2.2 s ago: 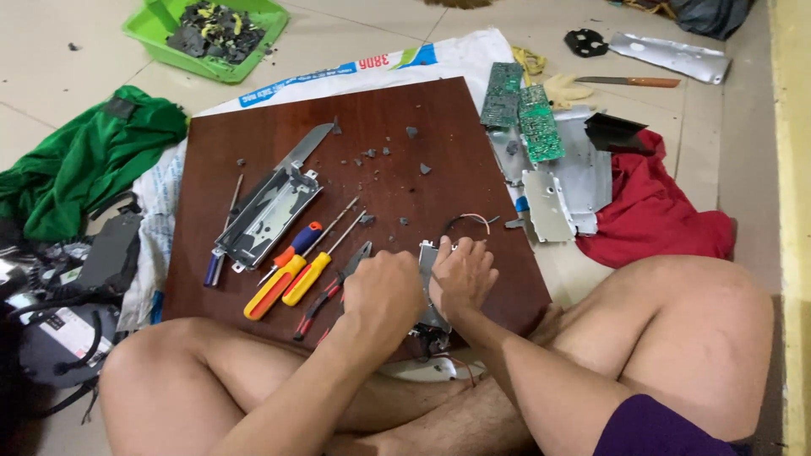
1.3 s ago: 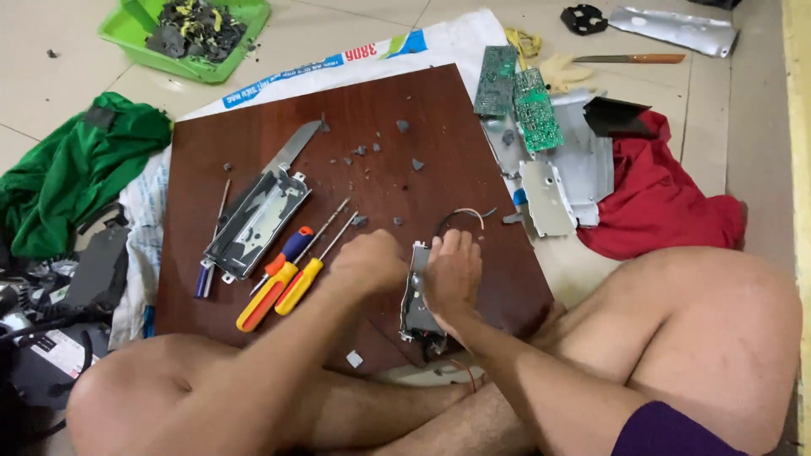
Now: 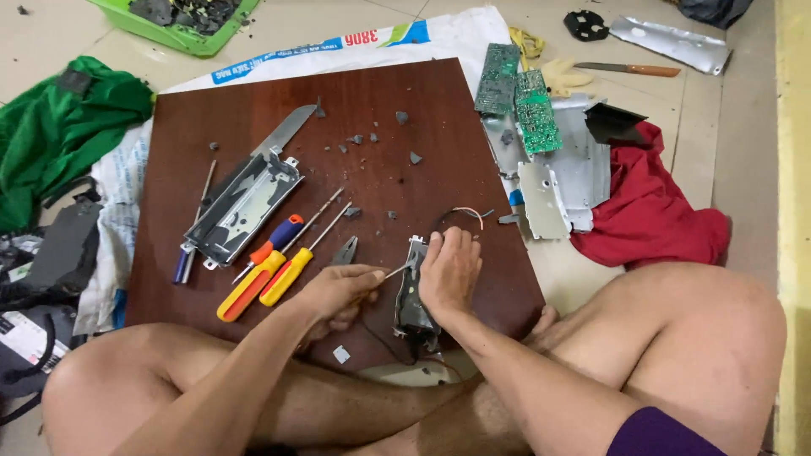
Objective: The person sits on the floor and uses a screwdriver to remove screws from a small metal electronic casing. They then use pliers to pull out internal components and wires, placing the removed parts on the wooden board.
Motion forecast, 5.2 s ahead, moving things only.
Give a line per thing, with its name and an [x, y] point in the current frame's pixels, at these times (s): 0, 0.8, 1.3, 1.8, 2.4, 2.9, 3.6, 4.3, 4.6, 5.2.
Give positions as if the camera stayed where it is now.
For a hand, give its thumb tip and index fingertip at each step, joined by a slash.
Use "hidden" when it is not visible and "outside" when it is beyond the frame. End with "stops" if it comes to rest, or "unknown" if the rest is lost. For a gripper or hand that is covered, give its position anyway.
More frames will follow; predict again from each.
metal electronic casing with wires: [416, 289] [413, 301] [421, 303] [421, 303] [420, 300] [421, 313] [413, 305] [412, 301] [416, 297] [422, 289]
small flathead screwdriver: [390, 275] [389, 284] [387, 314] [391, 318] [391, 282] hidden hidden [398, 267] hidden hidden
large gray triangular fragment: hidden hidden hidden [419, 138] [419, 93] stops
left hand: [378, 276]/[383, 273] [382, 295]/[387, 288] [383, 329]/[387, 320] [383, 340]/[386, 329] [382, 297]/[394, 295] [407, 285]/[397, 274] [384, 274]/[390, 271] [390, 273]/[394, 269] [380, 314]/[384, 322] [387, 313]/[388, 317]
right hand: [434, 236]/[440, 240] [406, 280]/[429, 269] [455, 248]/[452, 256] [426, 217]/[433, 212] [409, 315]/[442, 250] [414, 310]/[443, 257] [405, 296]/[437, 248] [433, 256]/[447, 252] stops

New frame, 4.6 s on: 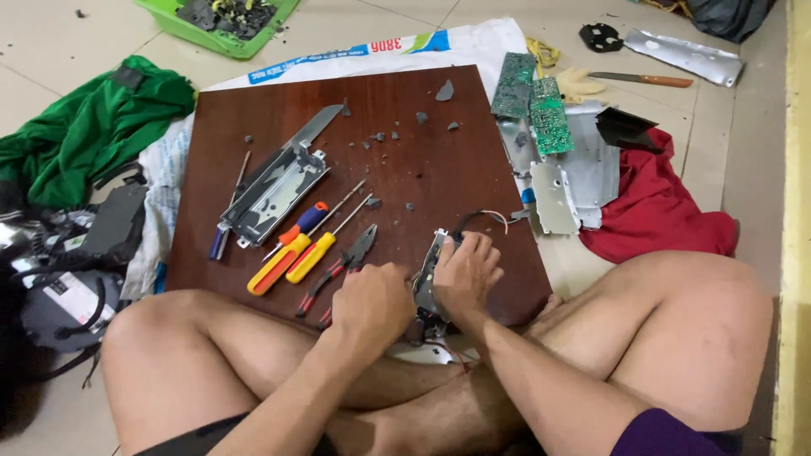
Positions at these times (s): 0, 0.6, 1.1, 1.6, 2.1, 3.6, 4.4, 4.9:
small flathead screwdriver: hidden hidden hidden hidden hidden [418, 245] [418, 256] [418, 262]
left hand: [399, 288]/[402, 297] [405, 288]/[406, 293] [399, 277]/[395, 283] [398, 295]/[401, 294] [412, 254]/[414, 259] [412, 247]/[412, 247] [414, 262]/[413, 268] [404, 263]/[407, 261]

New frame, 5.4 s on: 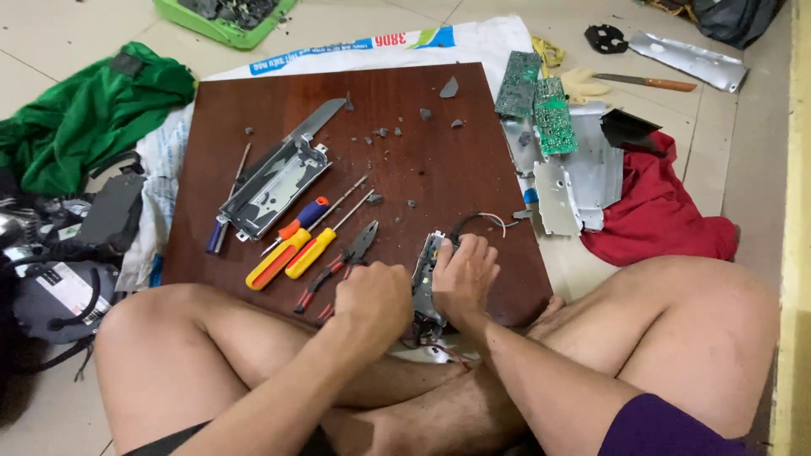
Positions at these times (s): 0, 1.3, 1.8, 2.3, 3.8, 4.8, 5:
small flathead screwdriver: hidden [400, 279] [401, 290] [401, 301] [394, 295] [399, 298] [400, 298]
left hand: [392, 297]/[391, 299] [385, 282]/[391, 280] [388, 314]/[386, 313] [389, 308]/[394, 308] [375, 303]/[389, 300] [397, 296]/[392, 298] [392, 307]/[400, 302]

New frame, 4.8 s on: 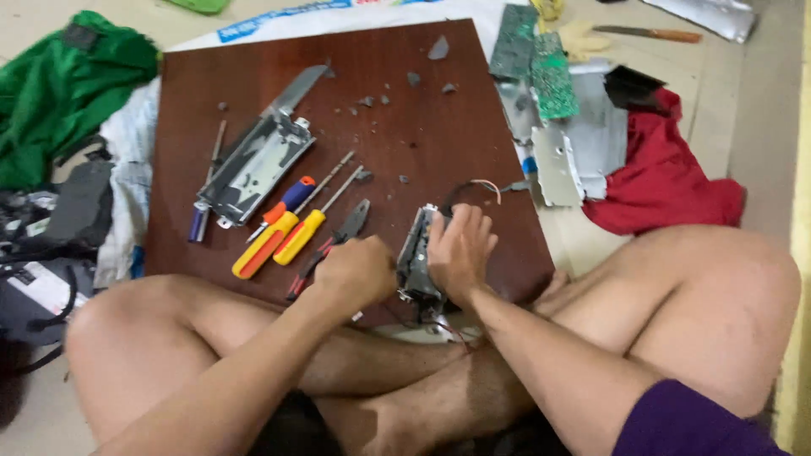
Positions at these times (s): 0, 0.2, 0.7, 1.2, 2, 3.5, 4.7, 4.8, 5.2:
small flathead screwdriver: [386, 277] [388, 277] hidden hidden hidden hidden [394, 247] [395, 247] hidden
left hand: [384, 275]/[380, 277] [378, 286]/[388, 280] [384, 288]/[387, 283] [381, 265]/[384, 270] [387, 251]/[387, 257] [377, 249]/[380, 252] [392, 249]/[393, 246] [386, 248]/[388, 247] [392, 252]/[392, 251]

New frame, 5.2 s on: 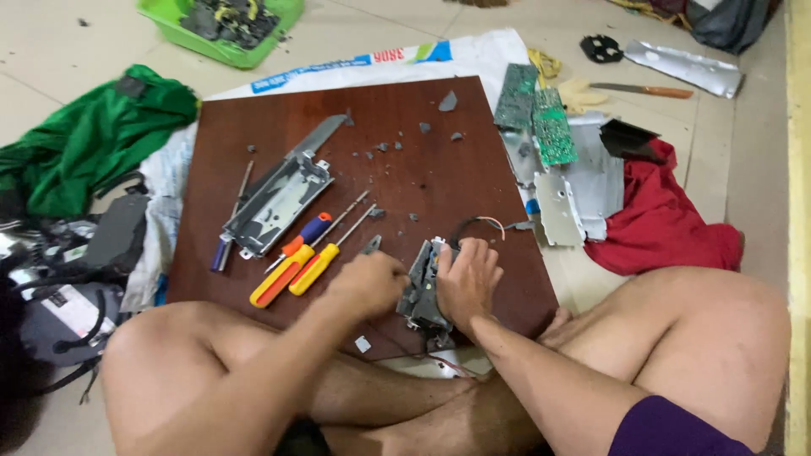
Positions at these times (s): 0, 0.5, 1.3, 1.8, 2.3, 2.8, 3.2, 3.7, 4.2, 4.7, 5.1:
small flathead screwdriver: hidden hidden hidden hidden hidden hidden hidden hidden [381, 318] [378, 316] [365, 309]
left hand: [404, 283]/[403, 281] [406, 276]/[404, 276] [403, 266]/[394, 270] [410, 273]/[409, 272] [406, 279]/[407, 279] [418, 264]/[415, 262] [419, 262]/[417, 262] [393, 318]/[399, 319] [366, 322]/[372, 317] [366, 328]/[368, 318] [352, 326]/[358, 314]
right hand: [443, 249]/[459, 248] [446, 252]/[462, 250] [447, 250]/[464, 251] [449, 253]/[465, 252] [444, 252]/[461, 250] [447, 251]/[462, 250] [453, 251]/[467, 253] [448, 250]/[465, 248] [462, 288]/[443, 246] [454, 315]/[434, 267] [435, 329]/[447, 280]

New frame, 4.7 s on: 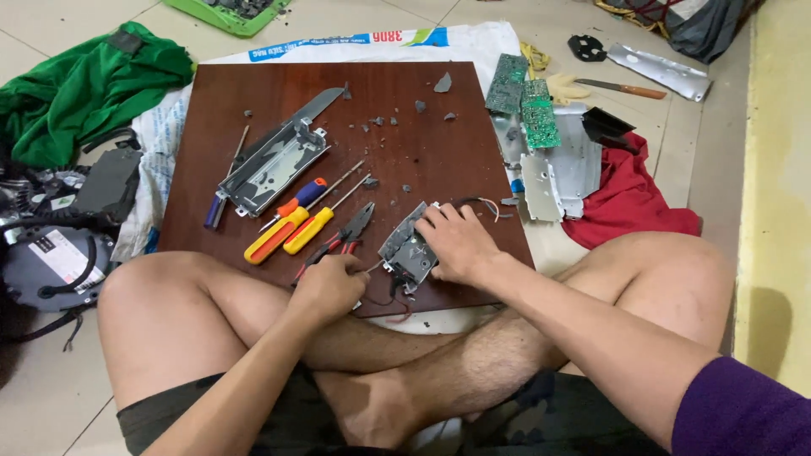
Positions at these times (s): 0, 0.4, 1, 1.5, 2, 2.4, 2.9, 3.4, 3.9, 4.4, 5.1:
metal electronic casing with wires: [412, 247] [419, 254] [417, 260] [423, 259] [435, 254] [429, 258] [434, 253] [442, 253] [442, 254] [433, 259] [433, 259]
small flathead screwdriver: [373, 267] [362, 258] [374, 261] [384, 264] [386, 264] [373, 244] stops
elongated gray fragment: hidden hidden hidden hidden [446, 171] [411, 152] stops
small gray fragment: hidden hidden hidden hidden hidden [446, 242] [433, 181] [441, 156] stops
left hand: [362, 276]/[363, 271] [352, 271]/[355, 264] [365, 241]/[372, 231] [383, 274]/[388, 268] [381, 271]/[380, 270] [373, 259]/[371, 259] [368, 258]/[370, 261] stops
right hand: [441, 271]/[425, 227] [425, 281]/[436, 240] [411, 256]/[415, 249] [433, 254]/[424, 236] [453, 162]/[465, 160] [441, 270]/[440, 239] [435, 193]/[451, 173] [387, 258]/[405, 252] [392, 253]/[405, 250] [399, 231]/[404, 237] [415, 199]/[410, 184]

